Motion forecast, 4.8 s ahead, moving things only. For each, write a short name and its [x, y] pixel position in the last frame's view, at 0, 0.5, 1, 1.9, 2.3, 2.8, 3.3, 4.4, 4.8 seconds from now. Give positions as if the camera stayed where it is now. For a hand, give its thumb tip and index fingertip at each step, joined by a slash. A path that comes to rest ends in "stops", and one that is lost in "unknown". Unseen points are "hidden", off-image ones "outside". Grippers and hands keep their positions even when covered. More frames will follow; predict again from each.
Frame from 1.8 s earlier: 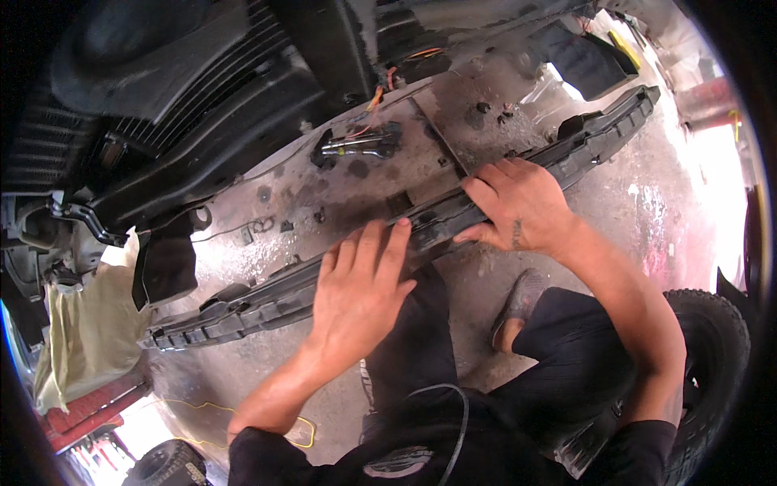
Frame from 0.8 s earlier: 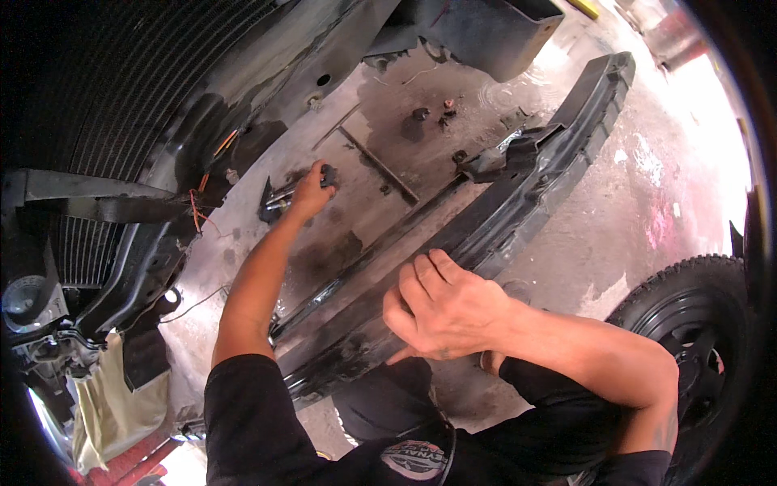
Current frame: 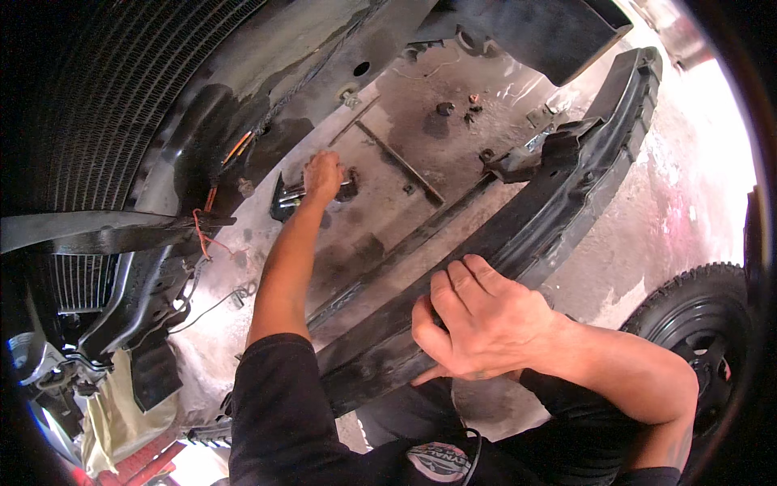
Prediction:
black metal bumper reinforcement beam: [410, 322] [413, 322] [407, 336] [435, 245] [414, 282] [382, 282] [438, 259] [423, 281] [424, 252]
left hand: [336, 168]/[332, 161] [304, 174]/[300, 165] [319, 254]/[314, 243] [396, 196]/[398, 176] [374, 309]/[345, 233] [370, 326]/[313, 270] [389, 341]/[330, 305] [393, 352]/[341, 317] [381, 335]/[329, 301]
right hand: [432, 366]/[437, 302] [433, 366]/[438, 307] [426, 361]/[434, 297] [396, 323]/[415, 264] [373, 301]/[393, 247] [367, 315]/[375, 260] [581, 166]/[577, 154] [487, 115]/[485, 104] [567, 114]/[560, 109]

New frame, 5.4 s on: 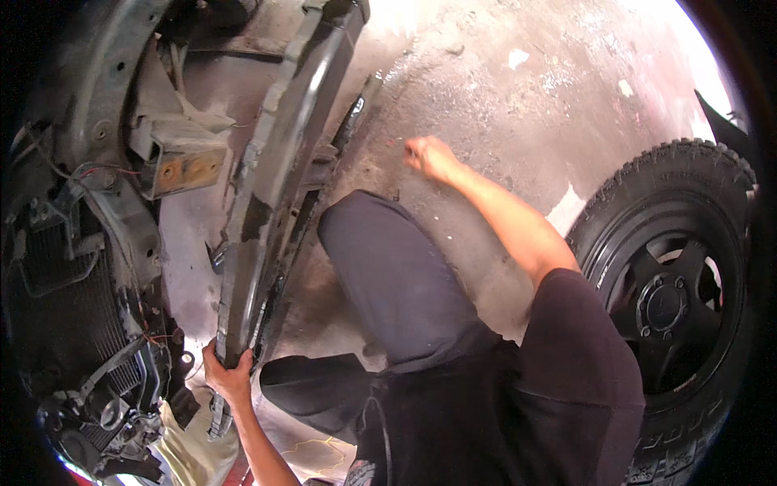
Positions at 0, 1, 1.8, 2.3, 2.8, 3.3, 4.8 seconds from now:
black metal bumper reinforcement beam: [243, 273] [251, 278] [236, 309] [231, 328] [254, 299] [246, 280] [245, 303]
dark metal bolt: hidden [406, 138] [288, 272] [276, 278] [284, 275] hidden hidden
left hand: [246, 350]/[215, 339] [252, 341]/[216, 332] [249, 333]/[211, 325] [244, 335]/[200, 343] [255, 366]/[264, 328] [235, 381]/[227, 329] [239, 407]/[226, 360]
right hand: [407, 159]/[411, 152] [393, 125]/[385, 128] [270, 259]/[277, 261] [265, 265]/[265, 267] [276, 254]/[273, 263] [264, 261]/[269, 263] [269, 284]/[256, 275]

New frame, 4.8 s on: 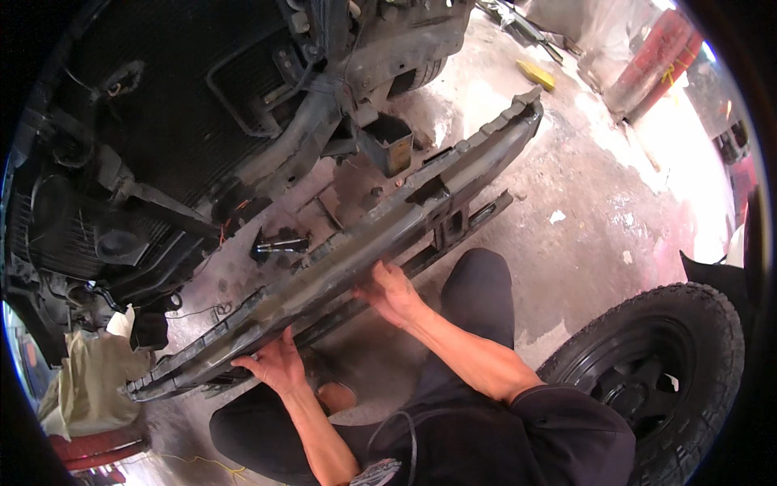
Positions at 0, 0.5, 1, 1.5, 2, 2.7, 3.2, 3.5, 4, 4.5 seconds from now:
black metal bumper reinforcement beam: [325, 273] [221, 222] [215, 213] [221, 185] [224, 186] [227, 205] [213, 198] [213, 206] stops
left hand: [231, 364]/[243, 319] [133, 385]/[138, 313] [130, 352]/[131, 290] [134, 328]/[139, 276] [133, 329]/[137, 275] [133, 329]/[134, 277] [129, 310]/[133, 272] [129, 313]/[135, 269] [131, 325]/[135, 272] [134, 319]/[143, 268]
right hand: [379, 261]/[355, 257] [289, 220]/[276, 235] [275, 203]/[270, 237] [274, 197]/[270, 226] [256, 217]/[261, 234] [288, 197]/[283, 214] [277, 192]/[272, 211] [285, 188]/[277, 207] [286, 190]/[278, 207] [300, 185]/[286, 205]

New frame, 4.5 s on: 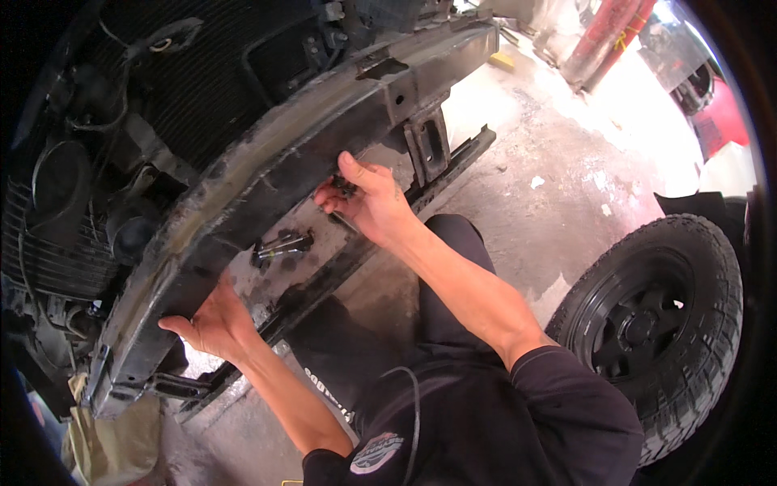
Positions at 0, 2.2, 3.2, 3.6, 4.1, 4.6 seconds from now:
black metal bumper reinforcement beam: [255, 185] [228, 173] [230, 166] [234, 169] [241, 171] [241, 170]
dark metal bolt: [344, 186] hidden hidden [411, 128] stops
right hand: [348, 151]/[327, 177] [429, 177]/[421, 168] [427, 141]/[419, 137] [419, 133]/[421, 132] [414, 136]/[414, 130] [417, 134]/[422, 126]

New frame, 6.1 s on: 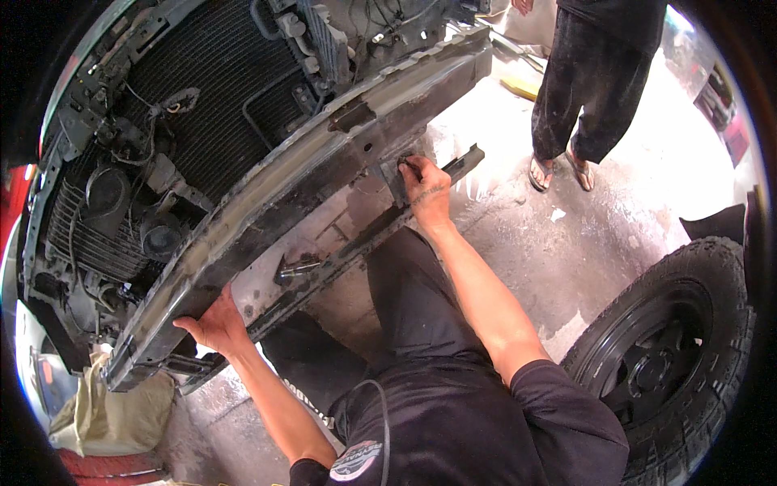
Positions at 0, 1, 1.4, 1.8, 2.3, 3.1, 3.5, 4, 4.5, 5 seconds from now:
black metal bumper reinforcement beam: [261, 200] [267, 203] [269, 205] [268, 205] [272, 203] [267, 215] [249, 241] [241, 251] [247, 234] [247, 234]
dark metal bolt: hidden hidden hidden hidden hidden [371, 224] [241, 248] [224, 234] [222, 242] [220, 251]
left hand: [174, 323]/[177, 281] [177, 324]/[177, 284] [177, 324]/[178, 282] [178, 324]/[180, 280] [179, 327]/[179, 281] [179, 328]/[185, 282] [184, 320]/[215, 290] [192, 315]/[230, 310] [227, 300]/[214, 293] [214, 291]/[197, 274]
right hand: [406, 166]/[412, 158] [408, 161]/[414, 166] [408, 161]/[414, 170] [411, 157]/[417, 165] [407, 156]/[413, 164] [367, 229]/[359, 212] [248, 252]/[224, 238] [227, 228]/[218, 221] [226, 229]/[216, 222] [228, 257]/[221, 248]

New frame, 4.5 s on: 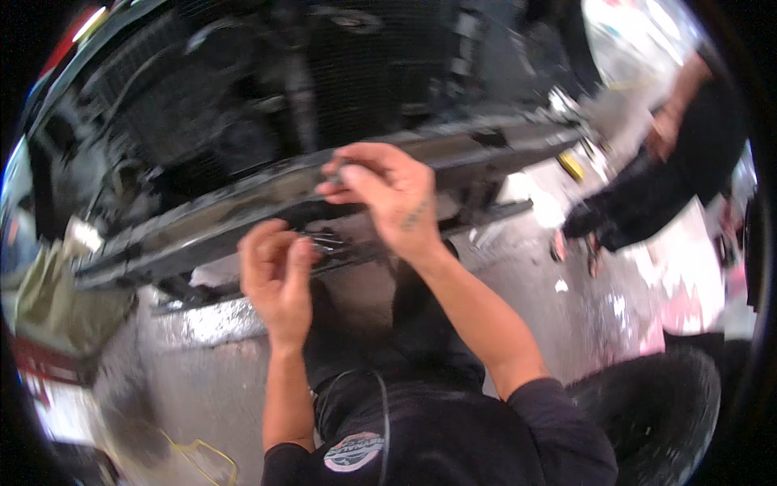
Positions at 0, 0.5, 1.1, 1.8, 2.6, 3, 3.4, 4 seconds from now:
black metal bumper reinforcement beam: [310, 194] [310, 194] [310, 194] [252, 202] [264, 174] [263, 160] [269, 153] [272, 155]
dark metal bolt: [336, 177] [334, 186] [307, 204] hidden hidden [212, 297] [210, 304] [209, 306]
left hand: [299, 240]/[284, 226] [290, 224]/[273, 197] [306, 225]/[300, 207] [226, 281]/[223, 275] [207, 308]/[210, 303] stops
right hand: [351, 168]/[339, 155] [340, 196]/[333, 184] [319, 214]/[323, 204] [338, 201]/[310, 144] [344, 187]/[315, 134] [343, 177]/[320, 123] [346, 172]/[325, 119] [351, 175]/[328, 120]

